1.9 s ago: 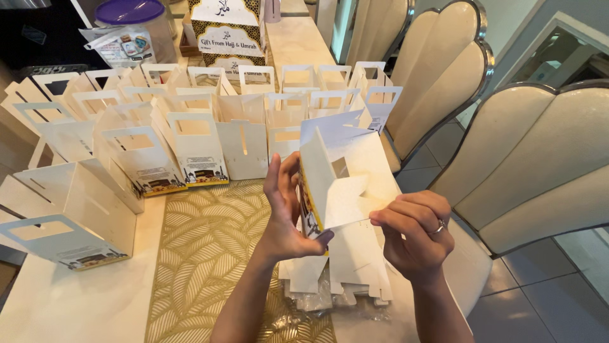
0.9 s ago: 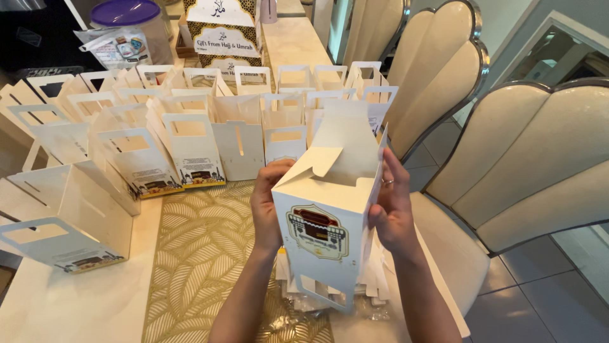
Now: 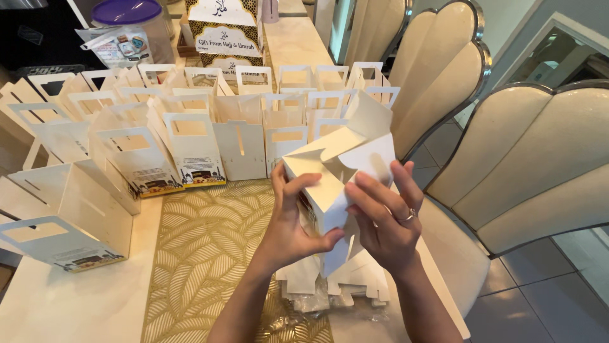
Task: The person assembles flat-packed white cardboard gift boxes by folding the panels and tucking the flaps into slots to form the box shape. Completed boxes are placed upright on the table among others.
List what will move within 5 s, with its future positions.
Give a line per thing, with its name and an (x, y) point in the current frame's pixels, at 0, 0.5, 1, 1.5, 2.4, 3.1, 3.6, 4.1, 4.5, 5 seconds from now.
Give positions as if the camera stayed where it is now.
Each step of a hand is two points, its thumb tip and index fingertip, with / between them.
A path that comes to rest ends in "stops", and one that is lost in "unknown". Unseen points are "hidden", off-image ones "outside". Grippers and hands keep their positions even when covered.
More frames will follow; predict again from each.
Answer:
white cardboard gift box: (338, 186) (340, 179) (340, 189) (339, 187) (352, 188) (351, 192) (354, 181) (356, 185) (350, 181) (352, 185)
left hand: (343, 236)/(313, 173) (334, 243)/(319, 186) (330, 245)/(318, 187) (328, 244)/(317, 185) (338, 250)/(336, 192) (324, 249)/(321, 193) (345, 245)/(335, 192) (341, 247)/(349, 198) (337, 240)/(343, 197) (342, 247)/(343, 201)
right hand: (347, 202)/(349, 189) (336, 220)/(348, 196) (347, 226)/(359, 183) (351, 213)/(351, 207) (347, 224)/(350, 228) (375, 214)/(382, 218) (354, 211)/(365, 181) (383, 202)/(393, 180) (374, 203)/(388, 191) (390, 188)/(403, 178)

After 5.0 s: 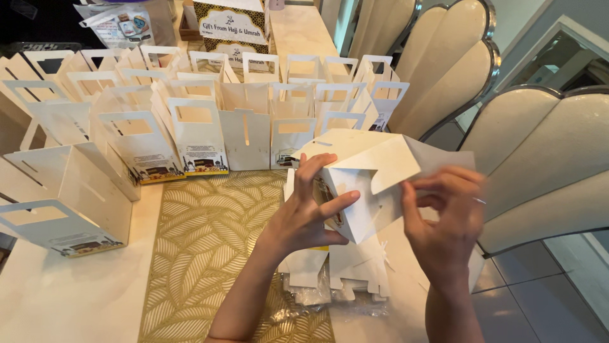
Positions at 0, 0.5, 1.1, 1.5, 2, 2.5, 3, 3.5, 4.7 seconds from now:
white cardboard gift box: (364, 179) (366, 183) (365, 182) (367, 200) (363, 173) (360, 178) (362, 185) (359, 186) (361, 201)
left hand: (348, 241)/(355, 195) (345, 244)/(348, 188) (342, 241)/(345, 184) (334, 253)/(340, 192) (360, 226)/(320, 150) (362, 226)/(320, 147) (358, 230)/(324, 151) (350, 229)/(340, 176) (342, 251)/(362, 190)
right hand: (404, 184)/(419, 175) (396, 195)/(373, 181) (383, 194)/(374, 188) (468, 216)/(480, 160) (422, 179)/(424, 181) (374, 202)/(375, 199) (359, 211)/(360, 212) (379, 209)/(388, 209) (380, 191)/(377, 182)

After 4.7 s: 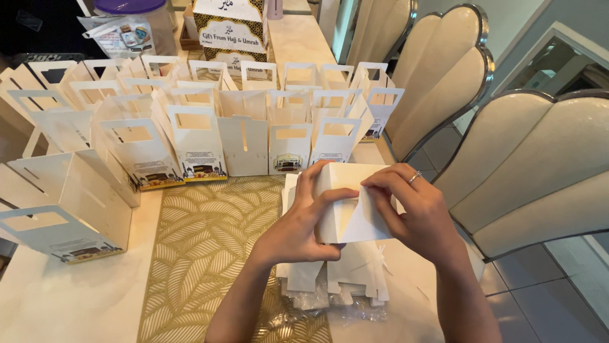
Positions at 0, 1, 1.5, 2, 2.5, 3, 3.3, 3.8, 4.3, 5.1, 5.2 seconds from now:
white cardboard gift box: (354, 202) (350, 200) (345, 192) (357, 193) (356, 188) (354, 179) (354, 177) (355, 177) (354, 174) (359, 176) (358, 179)
left hand: (337, 252)/(354, 191) (341, 253)/(355, 187) (334, 245)/(345, 187) (337, 243)/(350, 183) (343, 239)/(341, 178) (349, 235)/(345, 188) (351, 236)/(346, 192) (354, 240)/(348, 196) (352, 240)/(350, 201) (355, 240)/(349, 198) (354, 240)/(346, 194)
right hand: (372, 191)/(369, 182) (367, 191)/(371, 184) (440, 176)/(437, 178) (386, 208)/(385, 197) (402, 215)/(397, 205) (389, 208)/(401, 187) (385, 208)/(398, 193) (382, 210)/(389, 199) (379, 211)/(394, 197) (389, 217)/(407, 204) (393, 221)/(411, 207)

